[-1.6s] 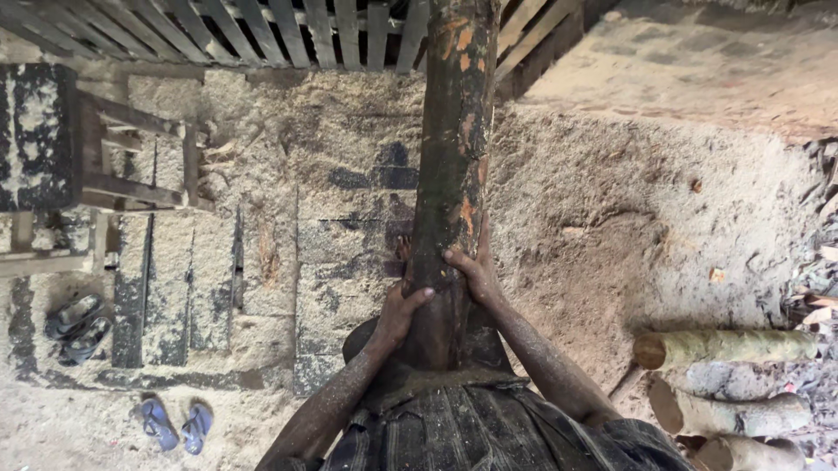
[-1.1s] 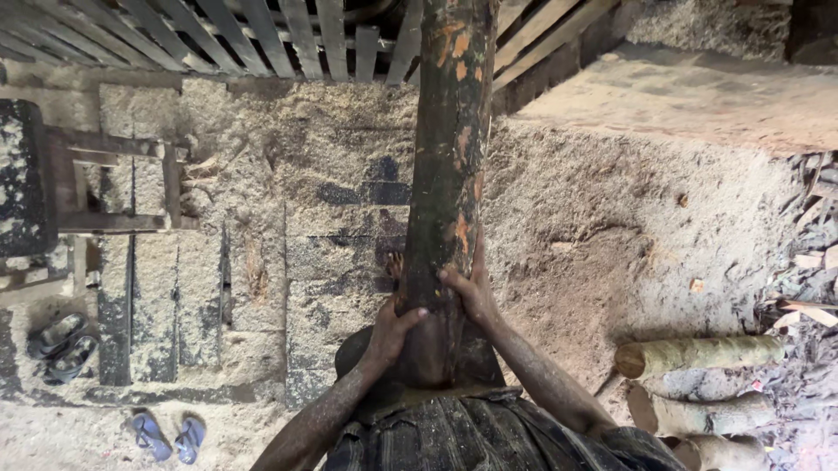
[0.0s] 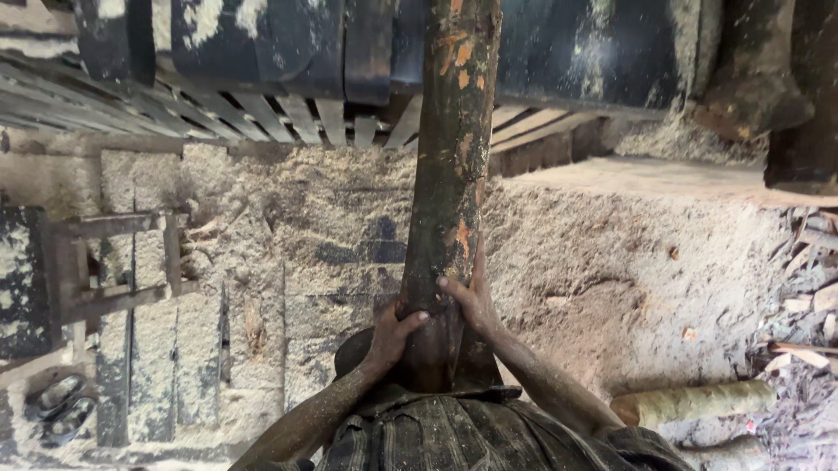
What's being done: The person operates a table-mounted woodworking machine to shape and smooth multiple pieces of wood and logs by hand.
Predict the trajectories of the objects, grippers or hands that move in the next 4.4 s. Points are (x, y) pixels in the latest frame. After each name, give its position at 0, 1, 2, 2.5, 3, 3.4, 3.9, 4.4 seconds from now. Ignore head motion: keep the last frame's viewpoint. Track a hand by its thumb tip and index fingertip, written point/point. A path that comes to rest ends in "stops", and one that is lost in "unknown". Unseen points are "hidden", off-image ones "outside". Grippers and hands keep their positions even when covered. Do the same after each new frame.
log with orange bark patches: (449, 190) (447, 75) outside outside outside outside (519, 80) (478, 185)
left hand: (424, 315)/(422, 302) (448, 244)/(404, 180) (439, 22)/outside (364, 61)/(335, 30) (379, 76)/(359, 36) (406, 95)/(375, 46) (515, 134)/(487, 132) (460, 275)/(457, 260)
right hand: (441, 283)/(483, 234) (428, 196)/(478, 144) outside outside (550, 23)/(580, 11) (594, 75)/(636, 83) (543, 57)/(537, 51) (479, 131)/(505, 101)

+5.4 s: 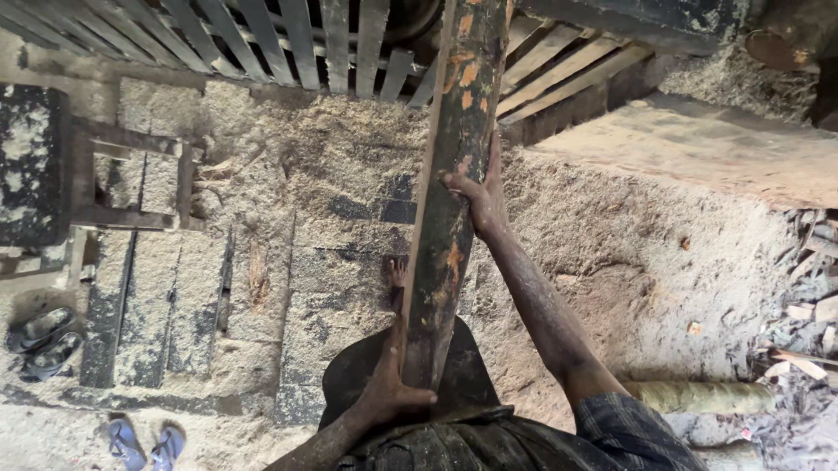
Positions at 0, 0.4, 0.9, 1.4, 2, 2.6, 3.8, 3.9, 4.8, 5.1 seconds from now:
log with orange bark patches: (454, 196) (455, 199) (455, 180) (452, 178) (452, 194) (439, 111) hidden hidden hidden hidden
mossy log with flared end: (786, 37) (786, 37) (786, 37) (786, 37) (786, 37) (786, 37) (708, 128) (705, 123) (535, 171) (529, 160)
left hand: (437, 400)/(401, 318) (433, 402)/(400, 315) (422, 385)/(395, 299) (420, 380)/(395, 294) (419, 378)/(403, 287) (406, 289)/(388, 223) (355, 77)/(328, 31) (354, 106)/(328, 61) (510, 202)/(485, 150) (493, 244)/(498, 210)
right hand: (446, 175)/(505, 128) (449, 187)/(502, 138) (452, 165)/(481, 132) (464, 167)/(481, 144) (433, 366)/(464, 283) (429, 258)/(458, 182) (751, 121)/(825, 124) (742, 120)/(806, 125) (516, 236)/(566, 202) (492, 258)/(556, 198)

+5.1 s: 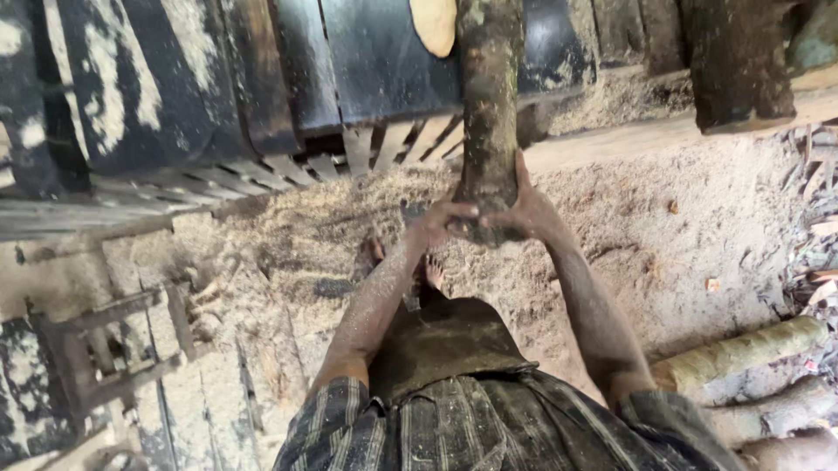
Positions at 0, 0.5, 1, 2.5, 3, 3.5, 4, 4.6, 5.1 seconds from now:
mossy log with flared end: (490, 120) (479, 79) (485, 87) (485, 87) (465, 78) (442, 120) (404, 204) (404, 205) (408, 212)
pale sawn slab with bark back: (433, 26) (424, 28) (372, 176) (311, 177) (293, 42) (303, 64) hidden hidden hidden
left hand: (476, 202)/(477, 176) (433, 53)/(430, 73) (356, 293)/(350, 308) (341, 311)/(337, 311) (304, 84)/(273, 115) (414, 192)/(438, 189) (415, 332)/(417, 299) (426, 337)/(413, 297) (425, 360)/(414, 316)
right hand: (481, 217)/(526, 148) (484, 179)/(510, 135) (410, 190)/(393, 131) (327, 155)/(335, 126) (475, 145)/(499, 114) (422, 203)/(477, 134) (426, 349)/(452, 262) (431, 345)/(455, 261) (433, 374)/(459, 287)

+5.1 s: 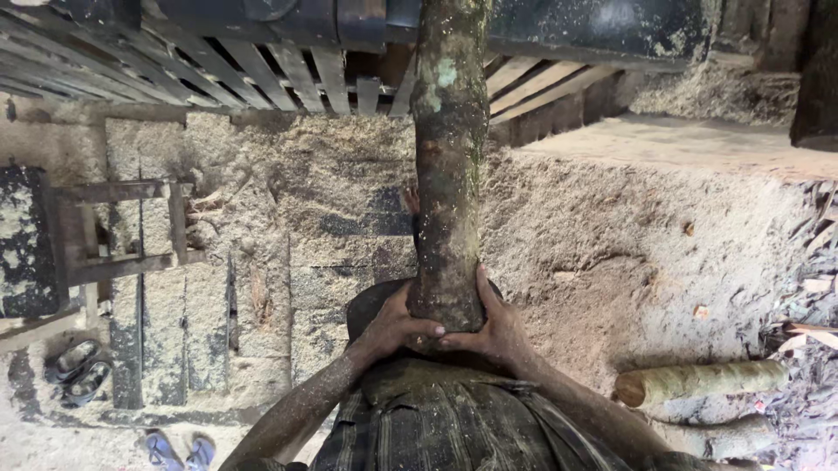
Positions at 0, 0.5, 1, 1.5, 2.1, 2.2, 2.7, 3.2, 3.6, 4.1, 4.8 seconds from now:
mossy log with flared end: (450, 177) (453, 148) (454, 131) (444, 78) (448, 34) (445, 23) outside outside outside outside (512, 114)
brown wooden guide board: (361, 24) (361, 24) (361, 24) (361, 24) (361, 24) (361, 24) (361, 24) (361, 24) (385, 12) (384, 29) (410, 39)
thin dark spacer strip: hidden outside outside outside outside outside outside outside (356, 70) (347, 38) hidden
left hand: (443, 332)/(434, 285) (443, 315)/(434, 267) (441, 296)/(433, 254) (434, 249)/(428, 216) (439, 162)/(416, 139) (438, 136)/(413, 113) (440, 9)/outside (308, 82)/(261, 60) (363, 216)/(361, 195) (311, 100)/(330, 110) (476, 170)/(471, 139)
right hand: (444, 346)/(485, 265) (447, 325)/(488, 246) (443, 307)/(486, 229) (437, 261)/(479, 185) (439, 175)/(485, 96) (441, 150)/(485, 70) (452, 15)/outside outside (396, 75)/(381, 78) (390, 40)/(412, 16) (495, 113)/(545, 60)

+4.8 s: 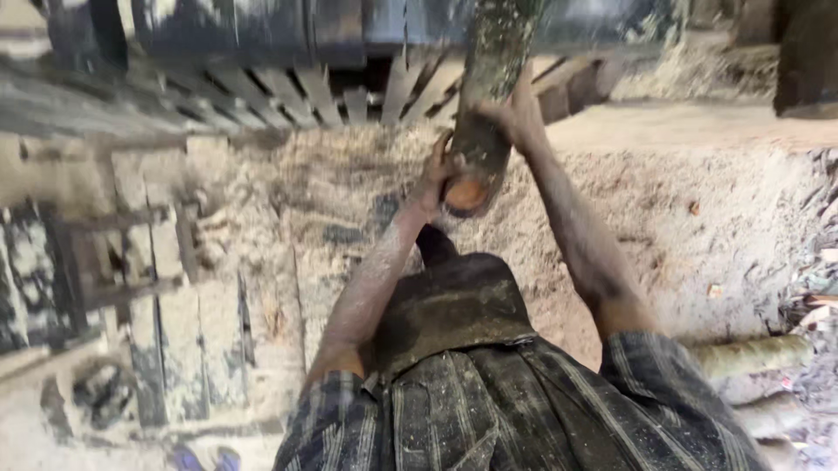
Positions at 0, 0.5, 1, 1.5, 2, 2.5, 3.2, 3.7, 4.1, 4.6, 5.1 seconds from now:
mossy log with flared end: (491, 105) (447, 173) (456, 172) (463, 169) (453, 140) (443, 94) (423, 24) outside outside outside (518, 117)
left hand: (460, 161)/(454, 132) (441, 347)/(409, 268) (463, 352)/(422, 276) (464, 358)/(426, 283) (455, 322)/(418, 248) (449, 252)/(408, 184) (433, 110)/(386, 41) outside (404, 22)/outside (420, 121)/(378, 82) (503, 234)/(470, 179)
right hand: (475, 105)/(522, 51) (438, 303)/(476, 223) (441, 307)/(487, 227) (441, 313)/(488, 240) (435, 276)/(481, 201) (426, 203)/(474, 123) (430, 38)/outside outside outside outside (493, 145)/(534, 75)

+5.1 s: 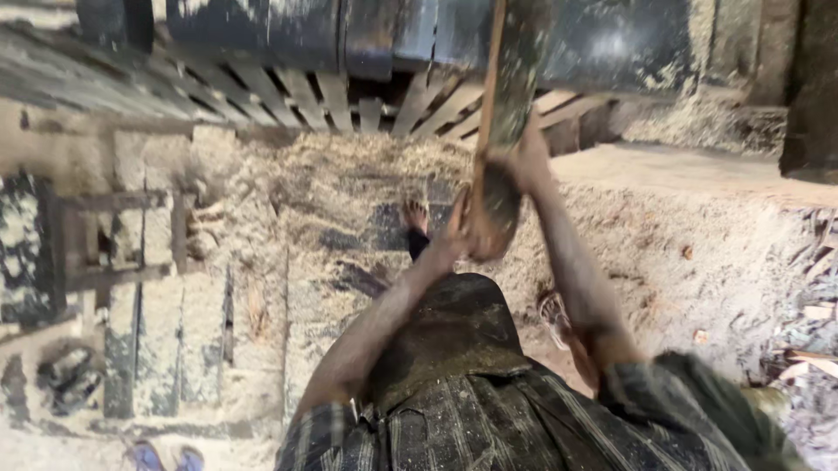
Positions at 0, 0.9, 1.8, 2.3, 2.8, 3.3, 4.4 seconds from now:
mossy log with flared end: (508, 131) (440, 198) (396, 84) (401, 78) outside hidden hidden
thick rough brown log: (812, 92) (812, 92) (812, 92) (812, 92) (770, 92) (730, 92) (524, 119)
left hand: (485, 237)/(460, 186) (434, 356)/(396, 300) (389, 221)/(356, 175) (391, 153)/(366, 118) (328, 16)/(342, 13) (398, 127)/(386, 106) (492, 158)/(473, 149)
right hand: (482, 154)/(522, 91) (408, 292)/(460, 223) (368, 158)/(416, 94) (379, 84)/(411, 43) (449, 177)/(469, 134) (578, 152)/(613, 140) (512, 169)/(549, 137)

